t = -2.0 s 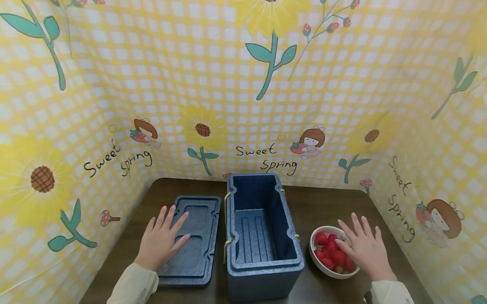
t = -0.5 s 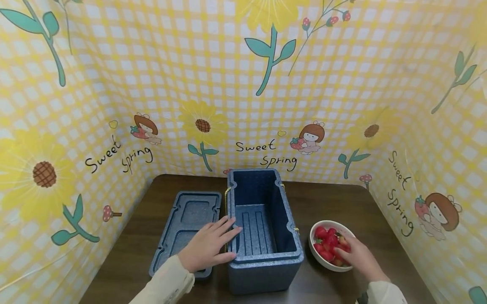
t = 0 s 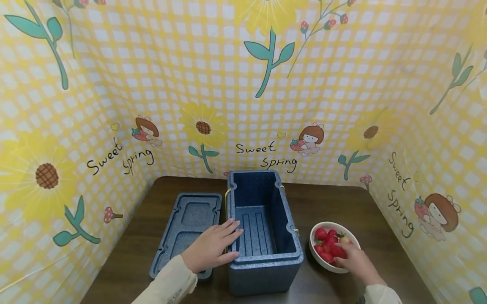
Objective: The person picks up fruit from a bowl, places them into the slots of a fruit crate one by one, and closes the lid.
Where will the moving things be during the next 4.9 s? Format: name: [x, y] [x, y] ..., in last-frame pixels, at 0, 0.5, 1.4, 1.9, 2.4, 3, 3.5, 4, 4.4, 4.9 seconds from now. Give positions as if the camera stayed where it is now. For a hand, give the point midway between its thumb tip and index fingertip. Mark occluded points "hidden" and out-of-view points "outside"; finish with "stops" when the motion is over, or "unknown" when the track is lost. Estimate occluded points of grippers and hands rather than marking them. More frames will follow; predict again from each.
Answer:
small red strawberry: [338, 251] [338, 251] [334, 248] [335, 247] [335, 242] [331, 216] [316, 201] [298, 190] [286, 187] [268, 186]
right hand: [324, 251] [325, 252] [323, 248] [324, 245] [326, 241] [319, 215] [303, 199] [286, 189] [273, 186] [257, 185]

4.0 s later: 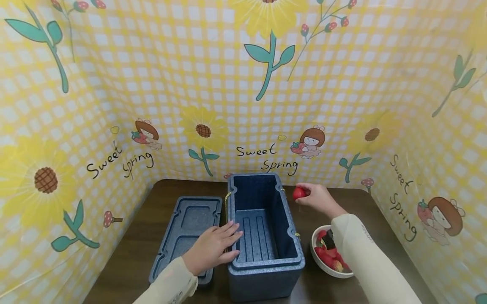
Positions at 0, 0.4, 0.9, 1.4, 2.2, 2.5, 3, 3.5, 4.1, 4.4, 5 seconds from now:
small red strawberry: [299, 193] [286, 190] [269, 189] [255, 189] [247, 198] [248, 202] [247, 203] [247, 204] [247, 203] [247, 201] [244, 196]
right hand: [287, 192] [274, 189] [257, 188] [243, 187] [236, 197] [237, 200] [236, 203] [236, 203] [235, 203] [236, 201] [236, 192]

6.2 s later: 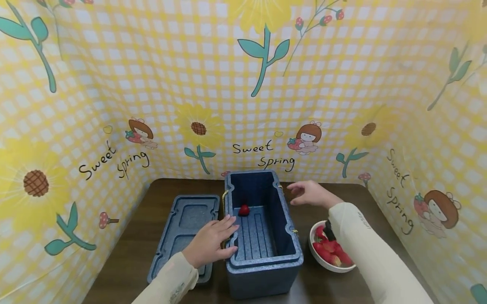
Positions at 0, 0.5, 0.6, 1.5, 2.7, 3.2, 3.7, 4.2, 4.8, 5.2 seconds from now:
plump red strawberry: hidden [325, 254] [325, 254] [325, 254] [324, 249] [320, 238] [319, 224] [315, 211] [310, 193] [296, 190]
right hand: [280, 194] [311, 213] [316, 218] [317, 248] [311, 248] [309, 237] [309, 224] [305, 210] [300, 193] [287, 190]

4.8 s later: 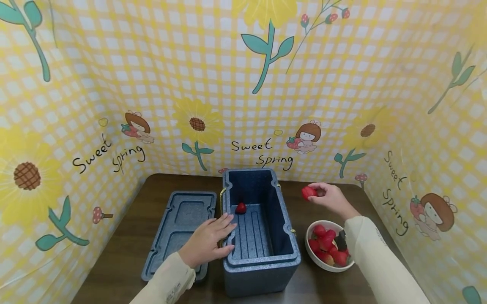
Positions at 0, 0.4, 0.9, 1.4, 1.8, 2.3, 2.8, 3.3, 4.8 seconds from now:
plump red strawberry: [309, 193] [295, 190] [280, 185] [266, 178] [257, 177] [247, 174] [243, 175] [242, 182] hidden
right hand: [299, 193] [285, 189] [271, 185] [257, 178] [247, 176] [237, 173] [234, 176] [233, 182] [230, 195]

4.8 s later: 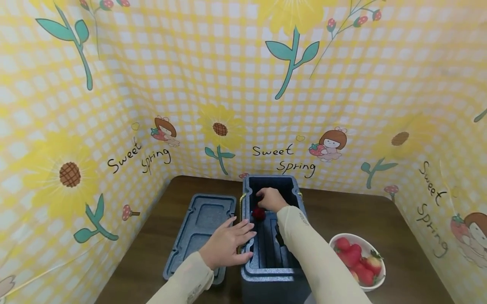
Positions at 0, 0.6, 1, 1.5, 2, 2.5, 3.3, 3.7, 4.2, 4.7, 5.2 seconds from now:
long red strawberry with yellowish top: hidden hidden [353, 254] [353, 254] [353, 254] [353, 254] [352, 253] [352, 253] [353, 240] [356, 227] [340, 208]
right hand: [250, 200] [267, 187] [294, 196] [327, 214] [352, 237] [348, 248] [335, 250] [337, 252] [338, 238] [339, 225] [325, 205]

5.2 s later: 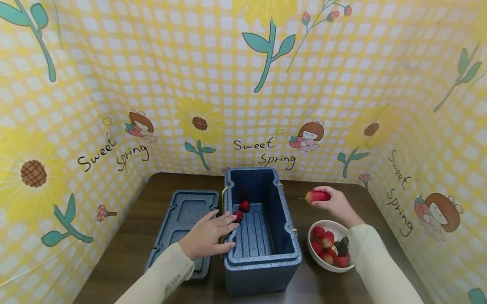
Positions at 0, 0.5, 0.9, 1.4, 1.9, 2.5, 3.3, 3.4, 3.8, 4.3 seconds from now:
long red strawberry with yellowish top: [317, 197] [295, 188] [274, 184] [257, 176] [255, 174] [247, 175] [252, 180] [250, 182] [250, 187] [249, 192]
right hand: [304, 195] [282, 186] [262, 185] [246, 176] [245, 171] [237, 173] [242, 179] [241, 181] [241, 187] [240, 193]

